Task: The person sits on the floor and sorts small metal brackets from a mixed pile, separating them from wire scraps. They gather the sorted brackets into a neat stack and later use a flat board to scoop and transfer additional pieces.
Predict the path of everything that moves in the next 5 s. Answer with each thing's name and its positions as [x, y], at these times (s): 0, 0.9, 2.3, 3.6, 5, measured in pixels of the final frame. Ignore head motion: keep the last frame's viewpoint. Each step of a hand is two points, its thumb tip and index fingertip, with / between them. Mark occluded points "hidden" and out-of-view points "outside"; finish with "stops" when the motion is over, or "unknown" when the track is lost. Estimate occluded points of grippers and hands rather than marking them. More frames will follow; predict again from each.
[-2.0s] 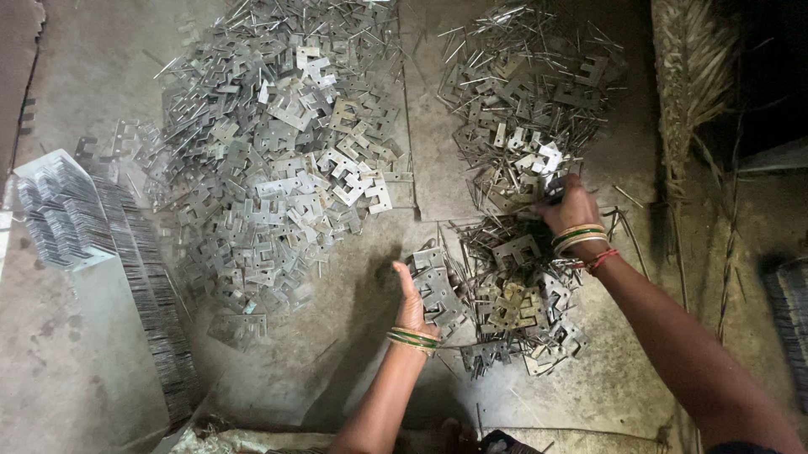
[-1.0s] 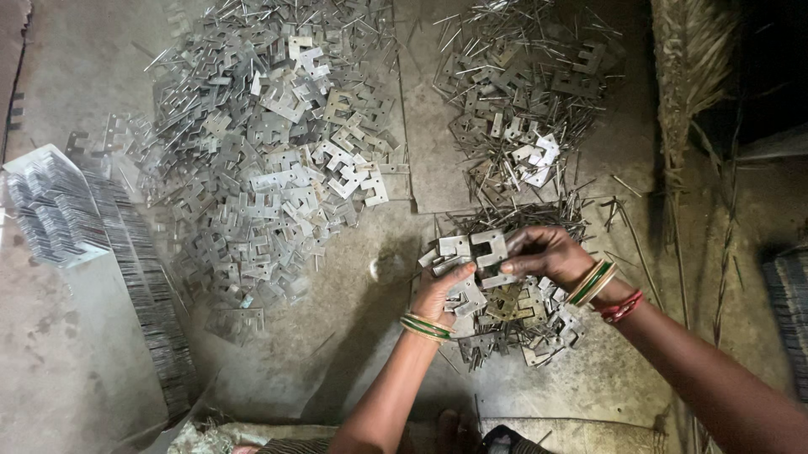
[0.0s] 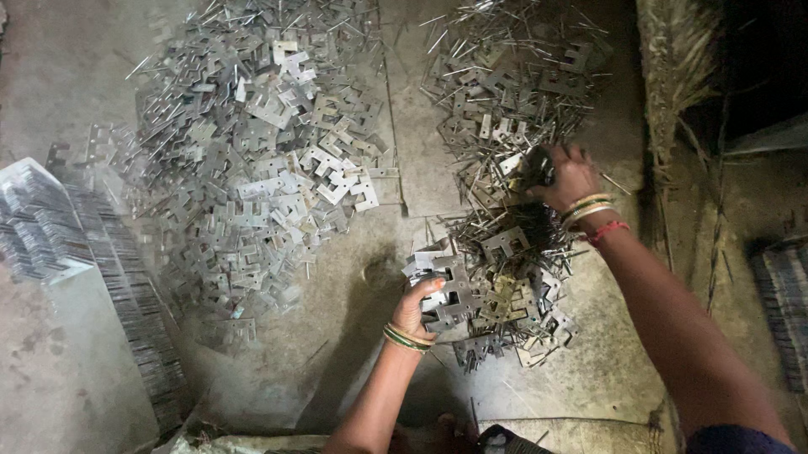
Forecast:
shiny E-shaped metal bracket: [537, 168] [530, 176] [438, 278] hidden hidden
left hand: [436, 282]/[439, 280] [432, 263]/[439, 258] [424, 269]/[430, 255] [405, 265]/[434, 264] [426, 271]/[449, 264]
right hand: [532, 197]/[549, 148] [543, 181]/[523, 165] [500, 252]/[504, 245] [506, 211]/[517, 179] [514, 155]/[493, 115]

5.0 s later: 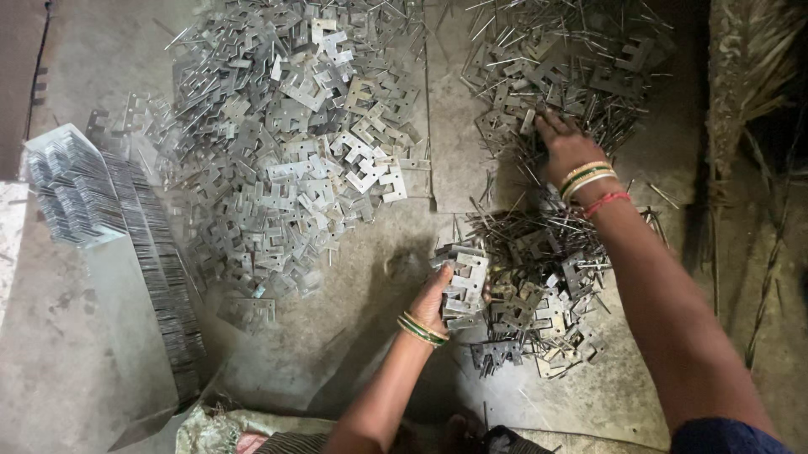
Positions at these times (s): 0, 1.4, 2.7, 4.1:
stack of E-shaped metal brackets: [463, 282] [446, 296] [448, 293] [451, 275]
left hand: [448, 269]/[471, 263] [429, 278]/[455, 276] [432, 281]/[449, 273] [430, 251]/[454, 247]
right hand: [552, 156]/[534, 111] [478, 147]/[494, 139] [597, 187]/[595, 194] [545, 128]/[561, 116]

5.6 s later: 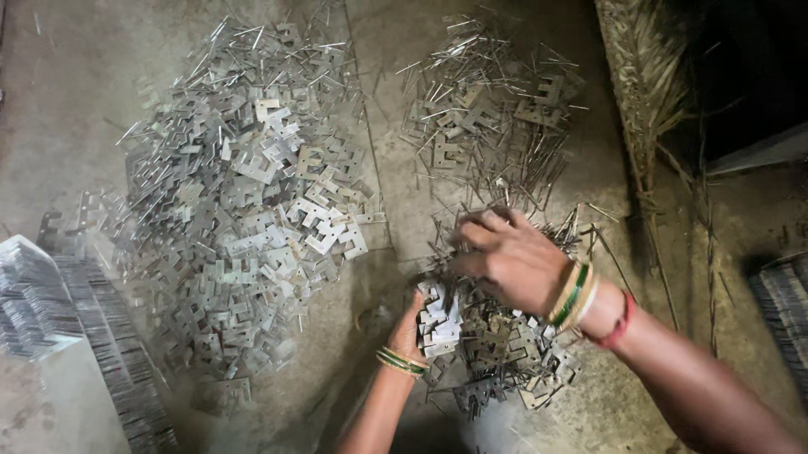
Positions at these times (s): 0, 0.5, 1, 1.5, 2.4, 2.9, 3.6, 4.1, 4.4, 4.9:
stack of E-shaped metal brackets: [438, 318] [437, 335] [433, 329] [434, 332] [432, 320] [414, 309] [391, 314] [426, 324] [410, 333] [405, 338]
left hand: [419, 294]/[441, 293] [434, 324]/[439, 315] [424, 316]/[438, 307] [412, 317]/[436, 305] [424, 303]/[440, 297] [397, 292]/[409, 283] [396, 307]/[399, 295] [418, 358]/[417, 317] [424, 358]/[407, 321] [372, 308]/[386, 281]
right hand: [492, 279]/[458, 269] [543, 136]/[550, 123] [527, 217]/[527, 206] [508, 215]/[509, 196] [477, 306]/[485, 277] [427, 307]/[429, 283] [404, 305]/[404, 273] [420, 350]/[410, 286] [417, 350]/[397, 299] [417, 360]/[404, 303]

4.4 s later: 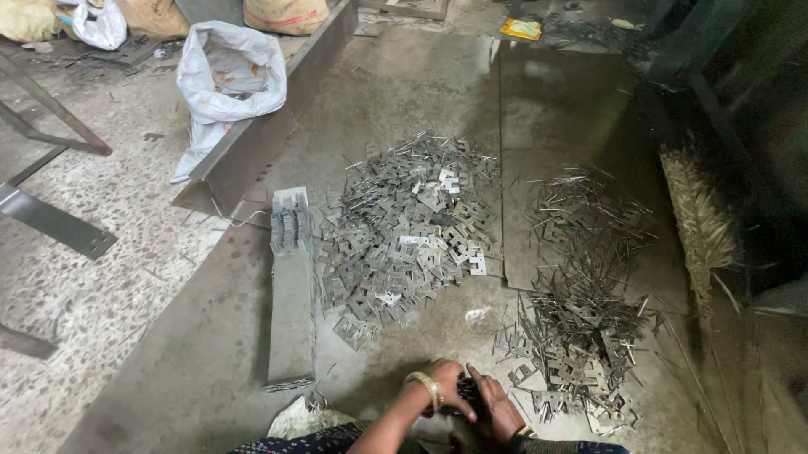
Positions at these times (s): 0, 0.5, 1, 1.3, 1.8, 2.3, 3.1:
stack of E-shaped metal brackets: [468, 395] [464, 396] [467, 394] [467, 397] [466, 409] [471, 407] [486, 409]
left hand: [477, 421]/[465, 387] [449, 353]/[460, 341] [449, 355]/[463, 349] [445, 363]/[461, 354] [441, 370]/[456, 362] [445, 372]/[458, 358] [478, 436]/[480, 380]
right hand: [469, 415]/[468, 356] [466, 426]/[472, 364] [482, 427]/[474, 374] [492, 429]/[485, 377] [490, 443]/[480, 387] [481, 432]/[489, 373] [494, 435]/[494, 375]

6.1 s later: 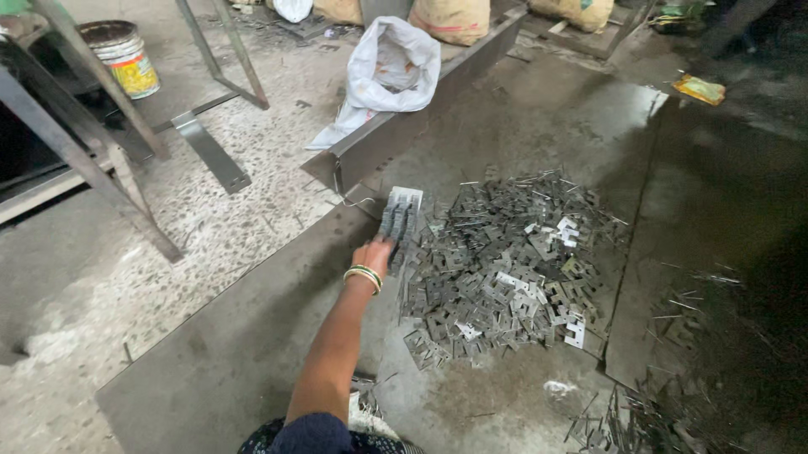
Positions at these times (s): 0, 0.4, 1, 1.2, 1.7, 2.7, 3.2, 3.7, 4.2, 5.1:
left hand: [383, 253]/[391, 242] [435, 273]/[430, 256] outside outside outside outside outside unknown

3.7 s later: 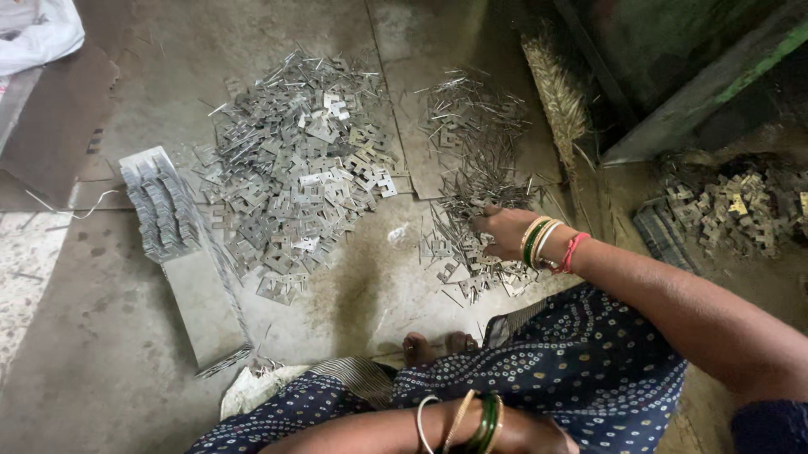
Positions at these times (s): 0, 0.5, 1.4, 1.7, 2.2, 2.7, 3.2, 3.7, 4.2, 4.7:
small bunch of E-shaped metal brackets: hidden hidden hidden hidden hidden [427, 167] [416, 187] [407, 205] [411, 213] [411, 231]
right hand: [485, 254]/[476, 227] [522, 226]/[517, 207] [494, 184]/[504, 177] [465, 182]/[470, 177] [495, 225]/[490, 222] [508, 208]/[516, 207] [470, 233]/[477, 222] [472, 230]/[478, 214] [473, 227]/[482, 212] [477, 211]/[473, 207]

